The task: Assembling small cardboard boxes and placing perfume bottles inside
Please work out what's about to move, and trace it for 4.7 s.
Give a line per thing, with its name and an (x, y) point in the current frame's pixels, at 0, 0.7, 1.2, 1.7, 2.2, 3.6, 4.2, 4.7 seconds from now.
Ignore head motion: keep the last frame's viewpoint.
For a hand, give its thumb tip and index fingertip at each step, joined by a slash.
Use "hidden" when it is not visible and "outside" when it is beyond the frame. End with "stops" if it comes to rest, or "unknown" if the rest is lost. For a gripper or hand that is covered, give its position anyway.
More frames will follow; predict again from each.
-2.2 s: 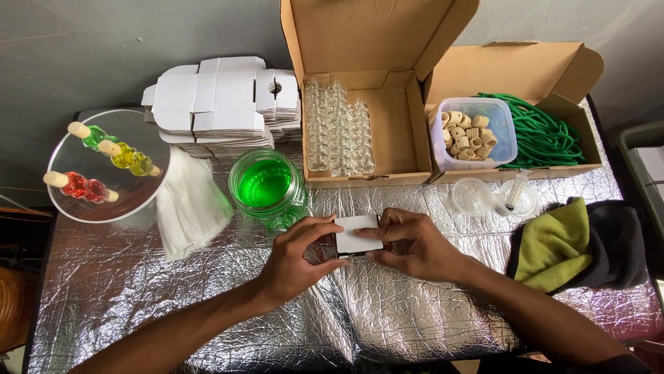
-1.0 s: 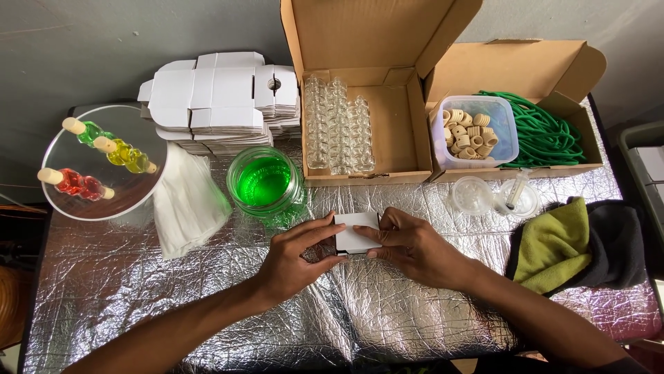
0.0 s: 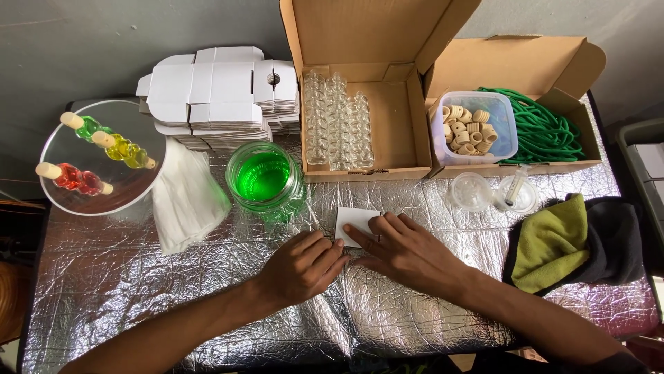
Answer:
small white cardboard box: (357, 226) (356, 227) (357, 226) (357, 230) (388, 267) outside outside outside
left hand: (345, 257)/(343, 247) (338, 246)/(328, 257) (343, 243)/(336, 205) (332, 236)/(342, 208) (345, 272)/(360, 267) (344, 272)/(362, 259) stops
right hand: (362, 264)/(354, 232) (374, 250)/(383, 256) (366, 239)/(391, 247) (376, 232)/(388, 247) (360, 295)/(373, 220) outside (654, 164)/outside (655, 172)/outside

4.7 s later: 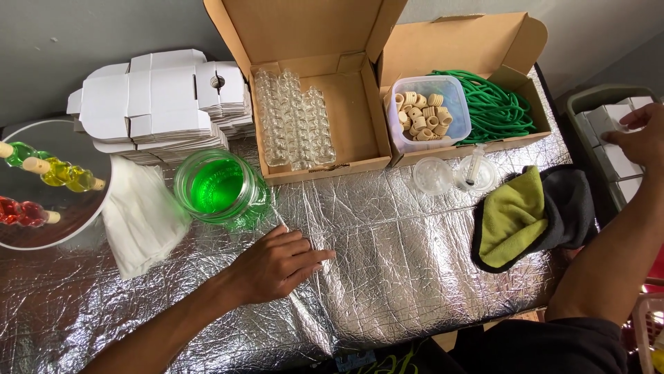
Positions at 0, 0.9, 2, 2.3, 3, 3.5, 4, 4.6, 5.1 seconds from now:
right hand: (602, 133)/(626, 124) (591, 121)/(662, 95) (588, 124)/(649, 114) (590, 123)/(648, 113) (590, 106)/(616, 93) (591, 107)/(603, 100) (591, 108)/(605, 101) (606, 97)/(644, 81) outside/(656, 51)

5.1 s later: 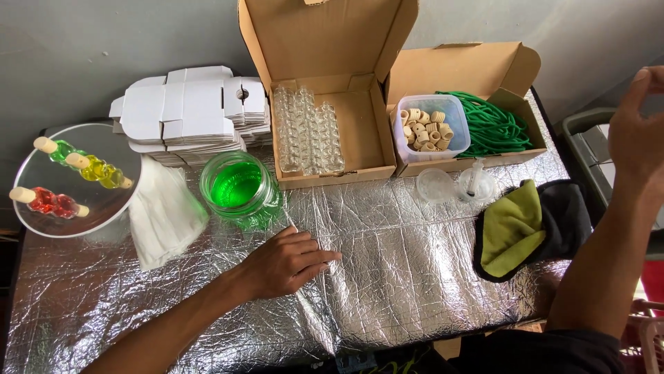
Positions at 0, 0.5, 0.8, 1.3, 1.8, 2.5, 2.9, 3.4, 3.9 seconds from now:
small clear glass bottle: (326, 111) (326, 111) (326, 111) (324, 115) (332, 121) (338, 211) stops
clear plastic syringe: (475, 179) (475, 179) (475, 179) (475, 179) (475, 179) (475, 179) (475, 179) (475, 178) (390, 173)
left hand: (324, 269)/(338, 255) (325, 266)/(337, 258) (324, 266)/(335, 259) (322, 266)/(334, 260) (320, 270)/(336, 255) (323, 265)/(334, 260) (322, 269)/(337, 254) (322, 270)/(337, 256) (299, 262)/(309, 251)
right hand: (646, 72)/(639, 79) (398, 158)/(396, 151) (360, 124)/(337, 113) (337, 105)/(326, 115) (345, 113)/(334, 112) (377, 198)/(366, 194) (459, 161)/(483, 160) (472, 161)/(480, 159) (390, 157)/(388, 152)

